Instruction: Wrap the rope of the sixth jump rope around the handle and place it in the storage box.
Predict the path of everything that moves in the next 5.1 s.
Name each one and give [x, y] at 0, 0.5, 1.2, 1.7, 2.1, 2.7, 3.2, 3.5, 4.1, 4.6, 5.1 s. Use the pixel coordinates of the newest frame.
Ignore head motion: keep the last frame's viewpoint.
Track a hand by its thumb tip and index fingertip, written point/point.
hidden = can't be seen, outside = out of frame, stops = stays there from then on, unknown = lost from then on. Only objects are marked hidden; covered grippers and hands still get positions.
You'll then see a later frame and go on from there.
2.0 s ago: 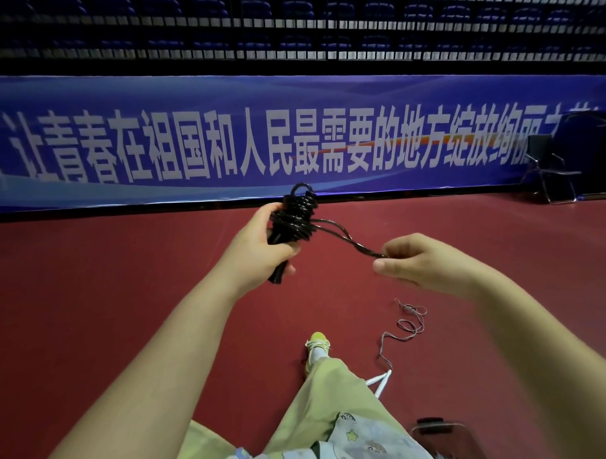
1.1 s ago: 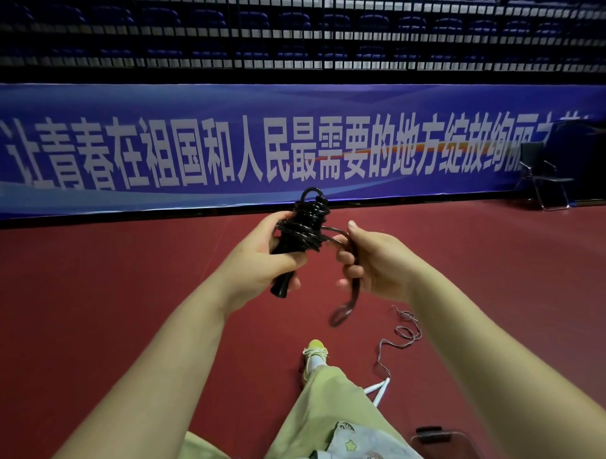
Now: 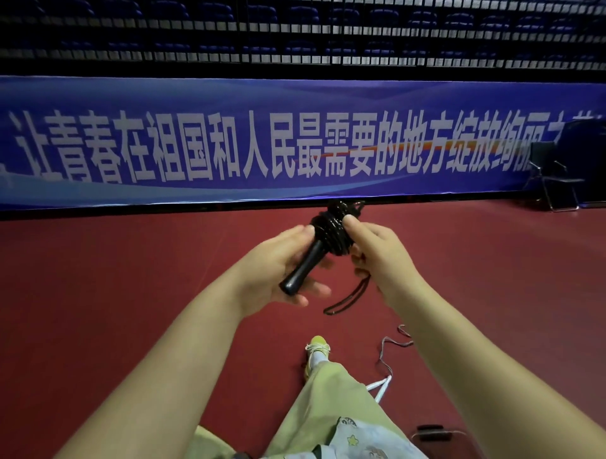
black jump rope: [328, 237] [320, 241] [306, 274] [294, 260] [288, 264] [305, 271] [312, 270] [313, 270] [311, 273] [305, 279] [316, 290]
left hand: [320, 232]/[327, 230] [320, 249]/[316, 262] [306, 247]/[336, 287] [293, 242]/[311, 278] [285, 246]/[307, 279] [309, 264]/[316, 288] [312, 270]/[317, 290] [313, 276]/[313, 296] [315, 280]/[306, 301] [309, 271]/[319, 294] [318, 280]/[329, 314]
right hand: [341, 219]/[348, 250] [336, 227]/[330, 254] [322, 268]/[325, 277] [330, 269]/[322, 269] [356, 249]/[354, 261] [335, 242]/[333, 240] [335, 245]/[338, 253] [329, 252]/[339, 260] [326, 247]/[323, 250] [323, 266]/[316, 257] [327, 263]/[351, 271]

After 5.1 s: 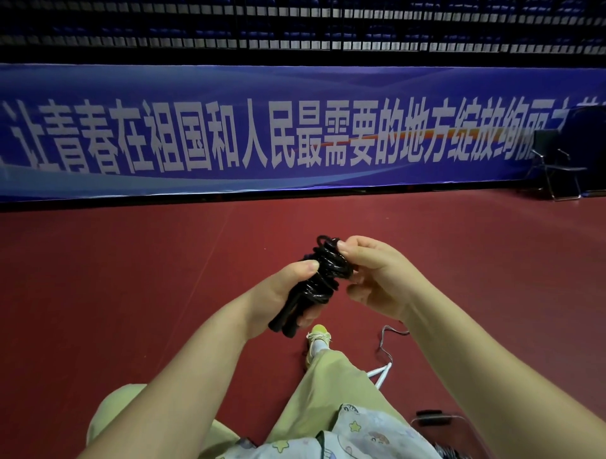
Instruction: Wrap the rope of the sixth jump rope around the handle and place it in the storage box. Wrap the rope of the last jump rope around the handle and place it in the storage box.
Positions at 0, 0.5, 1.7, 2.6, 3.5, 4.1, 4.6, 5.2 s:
black jump rope: [317, 277] [315, 284] [439, 374] [457, 439] hidden hidden hidden hidden
gray jump rope with white handles: [385, 355] [385, 355] [385, 355] [385, 355] [379, 364] [373, 316] [328, 284] [299, 274]
left hand: [319, 268]/[330, 302] [317, 272]/[318, 308] [445, 354]/[431, 375] [408, 373]/[399, 384] [360, 336]/[360, 344] [376, 308]/[368, 312] [338, 260]/[339, 268] [309, 249]/[317, 242]
right hand: [328, 251]/[353, 258] [324, 238]/[329, 256] [448, 371]/[431, 374] [439, 411]/[436, 417] [375, 356]/[377, 359] [378, 291]/[378, 298] [335, 239]/[339, 254] [313, 237]/[325, 273]

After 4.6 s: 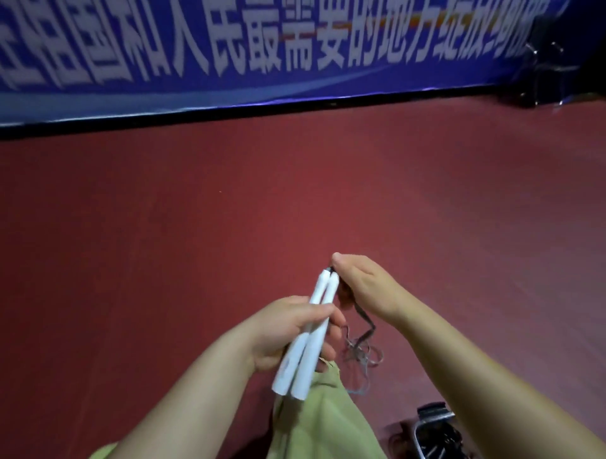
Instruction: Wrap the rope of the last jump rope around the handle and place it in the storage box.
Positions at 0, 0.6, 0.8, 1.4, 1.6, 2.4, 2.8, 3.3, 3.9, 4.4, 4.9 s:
gray jump rope with white handles: [316, 324] [244, 380] [249, 391] outside [250, 444] [229, 423] outside [238, 442] [249, 396] [250, 432] [218, 404]
left hand: [339, 311]/[341, 325] [278, 349]/[295, 298] [289, 370]/[308, 335] [282, 447]/[311, 418] outside/[298, 386] [266, 341]/[261, 378] [309, 399]/[308, 428] [259, 391]/[288, 395] [275, 344]/[277, 382] [283, 413]/[285, 403] [249, 353]/[260, 344]
right hand: [327, 251]/[337, 286] [287, 341]/[320, 376] [293, 358]/[314, 372] [287, 332]/[266, 347] [296, 352]/[283, 345] [296, 393]/[320, 406] [306, 395]/[316, 423] [301, 334]/[283, 395] [296, 351]/[304, 399] [278, 345]/[297, 382] [286, 426]/[322, 436]

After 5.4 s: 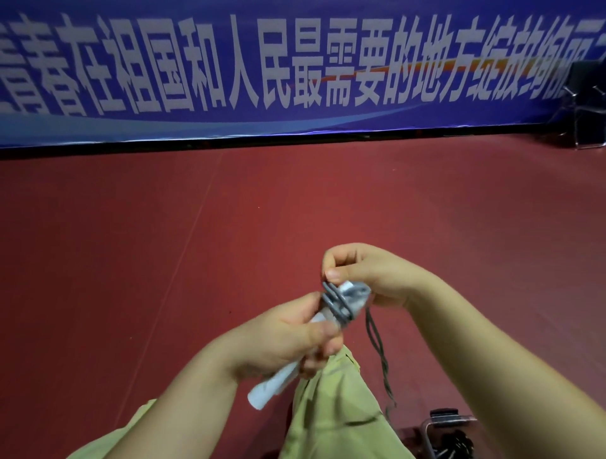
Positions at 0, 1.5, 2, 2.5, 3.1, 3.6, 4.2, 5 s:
gray jump rope with white handles: [327, 320] [322, 289] [324, 287] [327, 294] [334, 294] [330, 288] stops
left hand: [349, 331]/[350, 315] [325, 317]/[305, 313] [315, 292]/[325, 322] [323, 312]/[291, 318] [328, 301]/[335, 334] [321, 306]/[291, 315] [305, 288]/[339, 335] [322, 310]/[299, 308]
right hand: [315, 284]/[333, 282] [331, 270]/[333, 303] [335, 265]/[332, 304] [328, 274]/[349, 315] [347, 277]/[346, 301] [342, 265]/[343, 304] [342, 271]/[339, 291] [332, 267]/[340, 303]

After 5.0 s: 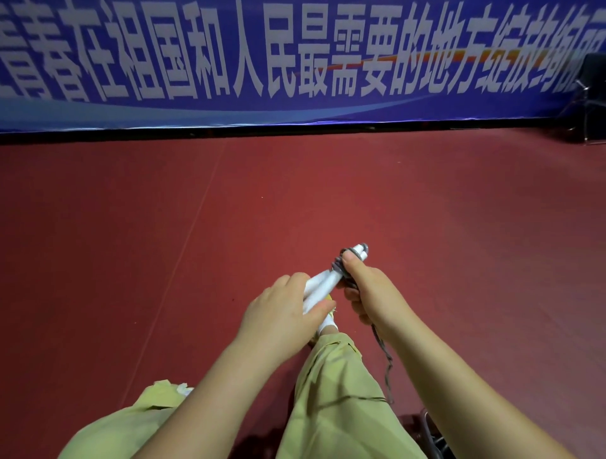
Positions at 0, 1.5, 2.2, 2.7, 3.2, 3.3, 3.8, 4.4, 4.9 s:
gray jump rope with white handles: [334, 274] [350, 277] [334, 268] [343, 270] [353, 277] [347, 275] [349, 267] [362, 265] [355, 257]
left hand: [330, 295]/[306, 292] [344, 283]/[352, 312] [312, 267]/[333, 309] [336, 289]/[309, 280] [341, 264]/[360, 316] [337, 268]/[348, 313] [342, 278]/[316, 293] [332, 251]/[383, 297] [334, 256]/[347, 290]
right hand: [340, 252]/[348, 288] [357, 265]/[350, 277] [342, 255]/[358, 279] [342, 252]/[358, 285] [352, 257]/[368, 282] [348, 253]/[365, 282] [343, 243]/[354, 275] [360, 243]/[355, 257] [366, 241]/[367, 278]

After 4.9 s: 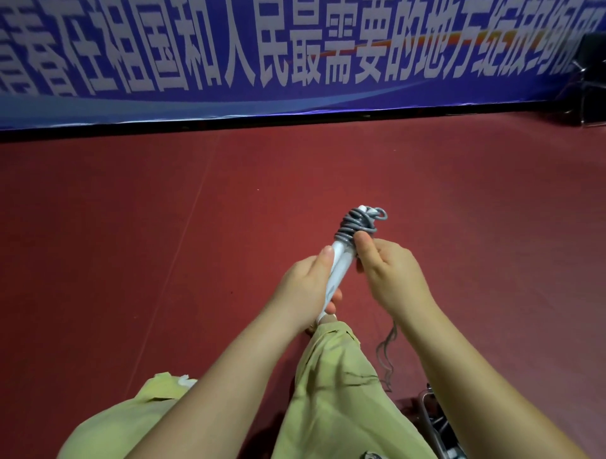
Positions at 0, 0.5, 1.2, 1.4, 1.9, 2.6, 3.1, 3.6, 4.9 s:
gray jump rope with white handles: [347, 244] [359, 250] [342, 255] [342, 251] [346, 257] [340, 255] [342, 262] [346, 253] [346, 264]
left hand: [326, 244]/[340, 277] [358, 267]/[342, 269] [310, 248]/[340, 301] [309, 246]/[337, 294] [336, 276]/[315, 269] [324, 257]/[335, 298] [331, 284]/[310, 278] [320, 251]/[354, 305] [326, 257]/[372, 317]
right hand: [357, 227]/[360, 265] [357, 224]/[364, 255] [348, 232]/[362, 272] [352, 231]/[360, 275] [344, 241]/[348, 265] [343, 239]/[351, 277] [341, 244]/[336, 286] [350, 238]/[335, 275] [342, 256]/[333, 279]

